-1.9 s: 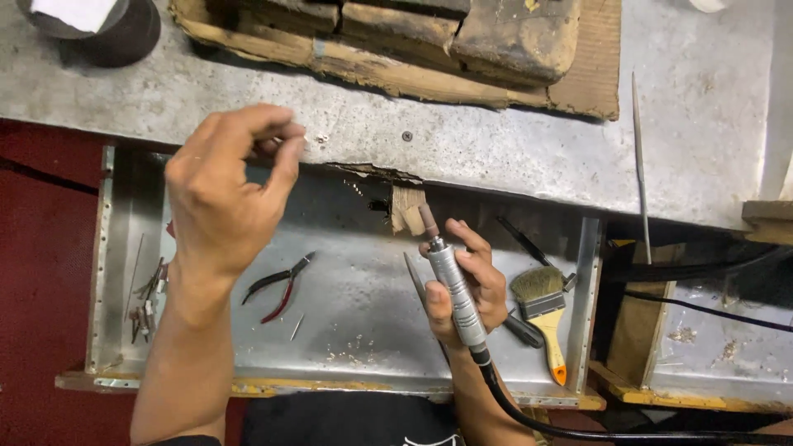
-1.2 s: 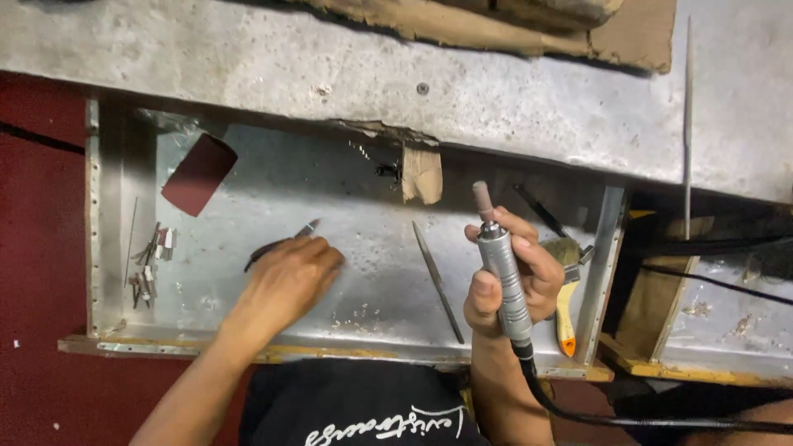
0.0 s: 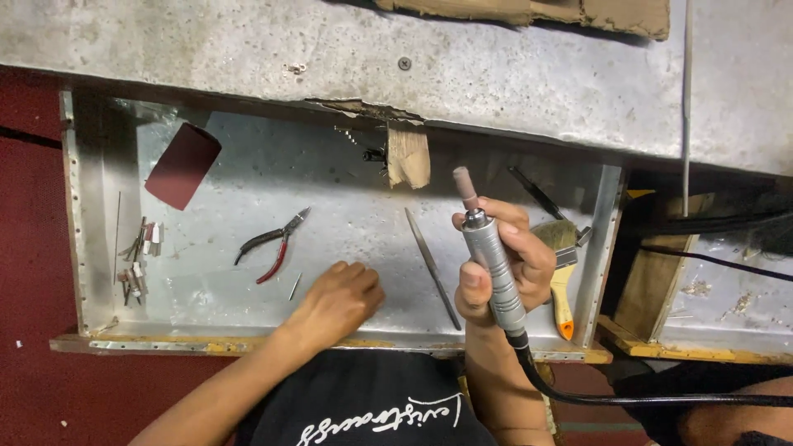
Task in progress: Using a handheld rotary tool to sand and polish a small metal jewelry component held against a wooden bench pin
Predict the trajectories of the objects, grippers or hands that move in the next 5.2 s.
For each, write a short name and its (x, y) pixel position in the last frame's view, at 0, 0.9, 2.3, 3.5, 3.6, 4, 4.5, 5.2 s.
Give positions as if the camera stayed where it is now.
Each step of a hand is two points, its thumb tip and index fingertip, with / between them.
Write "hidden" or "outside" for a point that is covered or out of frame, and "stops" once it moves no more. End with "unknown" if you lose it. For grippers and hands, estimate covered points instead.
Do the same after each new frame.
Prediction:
silver rotary tool handpiece: (494, 270) (474, 276) (438, 256) (430, 255) stops
small metal jewelry component: hidden (411, 254) (394, 174) stops
left hand: (378, 301)/(370, 302) (402, 247)/(389, 226) (387, 170)/(386, 174) stops
right hand: (471, 270)/(501, 228) (419, 256)/(451, 249) (409, 244)/(434, 216) (399, 242)/(427, 218) stops

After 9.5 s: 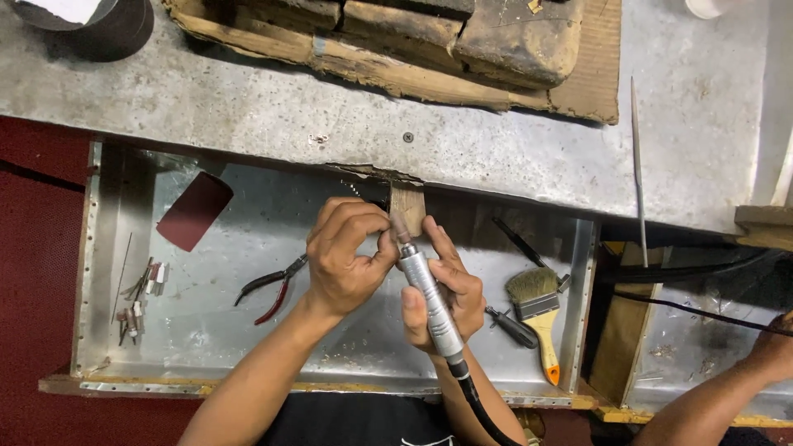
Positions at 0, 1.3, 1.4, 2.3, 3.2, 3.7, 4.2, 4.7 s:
silver rotary tool handpiece: (431, 301) (424, 298) (424, 300) (418, 303) (448, 298) (448, 293) (439, 295) (428, 295)
small metal jewelry component: (392, 227) (389, 227) (387, 227) (381, 227) (406, 254) (410, 260) (389, 220) (393, 223)
left hand: (386, 221)/(389, 230) (386, 222)/(388, 229) (386, 222)/(386, 228) (391, 224)/(388, 230) (401, 254)/(406, 255) (400, 259)/(405, 263) (386, 216)/(382, 220) (389, 220)/(386, 221)
right hand: (405, 286)/(427, 268) (400, 288)/(423, 267) (399, 290)/(421, 268) (397, 294)/(417, 272) (410, 266)/(429, 275) (410, 262)/(427, 264) (412, 295)/(435, 257) (403, 283)/(426, 263)

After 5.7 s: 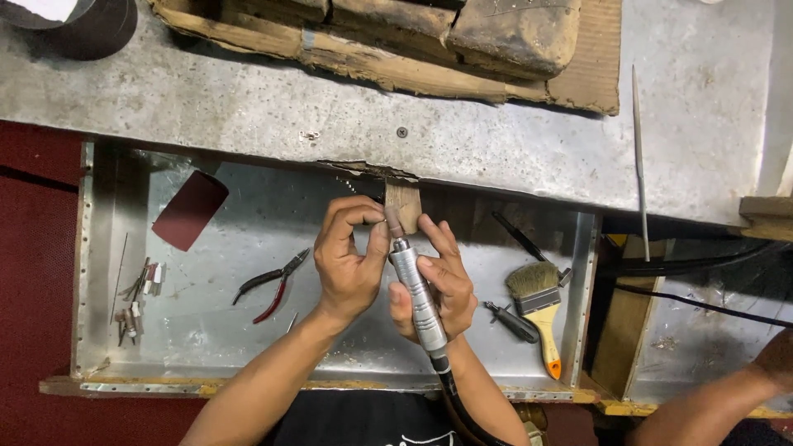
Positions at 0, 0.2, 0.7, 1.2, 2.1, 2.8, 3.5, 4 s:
silver rotary tool handpiece: (418, 296) (417, 293) (417, 294) (424, 291) (443, 289) (425, 297) stops
small metal jewelry component: (385, 221) (387, 220) (386, 223) (391, 225) (403, 259) (386, 226) stops
left hand: (382, 217)/(379, 219) (383, 219)/(380, 218) (384, 221)/(381, 220) (387, 225)/(385, 222) (397, 255)/(390, 265) (382, 224)/(382, 228) stops
right hand: (392, 282)/(417, 263) (391, 281)/(417, 262) (389, 283)/(416, 262) (397, 278)/(425, 257) (401, 263)/(426, 258) (402, 288)/(421, 262) stops

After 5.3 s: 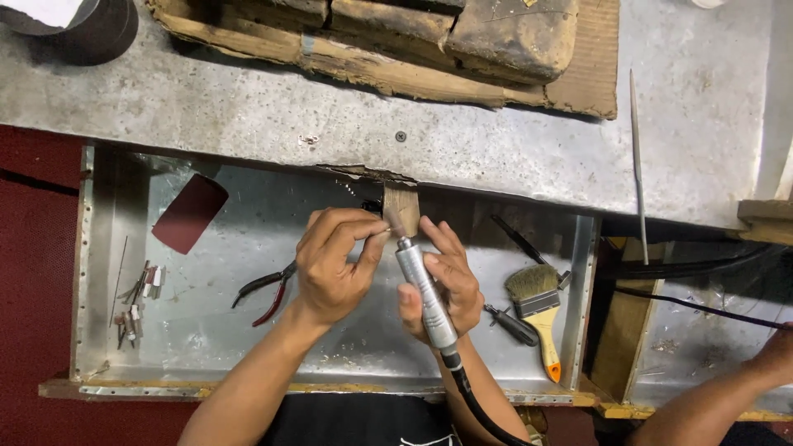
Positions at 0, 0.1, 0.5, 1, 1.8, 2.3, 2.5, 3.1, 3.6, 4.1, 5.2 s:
silver rotary tool handpiece: (425, 295) (438, 291) (446, 297) (444, 296) (424, 295) stops
small metal jewelry component: (389, 229) (393, 238) (403, 268) (400, 263) (384, 227) (383, 226) (384, 225) (379, 226) (379, 225) (384, 224) (386, 227)
left hand: (381, 226)/(384, 229) (386, 236)/(388, 234) (398, 268)/(398, 263) (393, 261)/(397, 261) (379, 222)/(378, 226) (379, 223)/(377, 229) (380, 223)/(378, 227) (377, 222)/(375, 229) (376, 222)/(374, 230) (378, 222)/(376, 228) (380, 222)/(380, 231)
right hand: (401, 284)/(423, 261) (401, 281)/(429, 257) (407, 267)/(436, 266) (405, 267)/(430, 265) (401, 285)/(418, 257) stops

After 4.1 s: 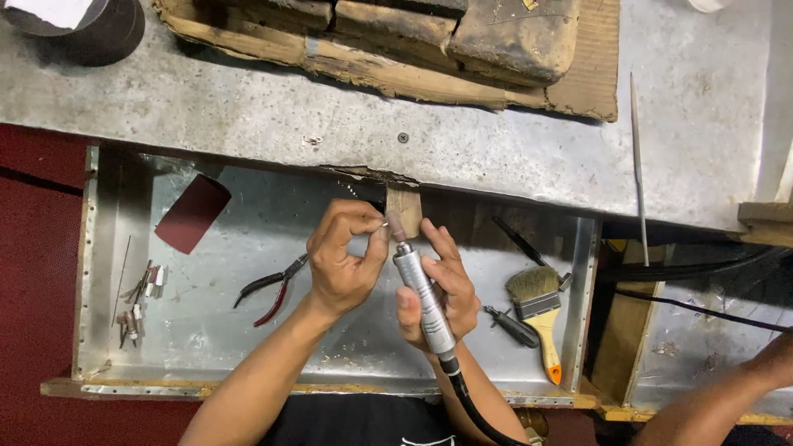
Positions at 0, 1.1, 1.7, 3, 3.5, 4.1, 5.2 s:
silver rotary tool handpiece: (424, 300) (424, 298) (450, 296) (425, 307) (432, 304) (429, 306) (419, 299)
small metal jewelry component: (385, 224) (388, 228) (407, 258) (378, 228) stops
left hand: (380, 223)/(378, 228) (382, 223)/(382, 231) (404, 250)/(406, 256) (384, 231)/(379, 233) stops
right hand: (399, 288)/(420, 261) (401, 287)/(420, 261) (406, 264)/(438, 262) (407, 299)/(420, 272) (408, 295)/(423, 271) (407, 296)/(420, 271) (394, 288)/(415, 262)

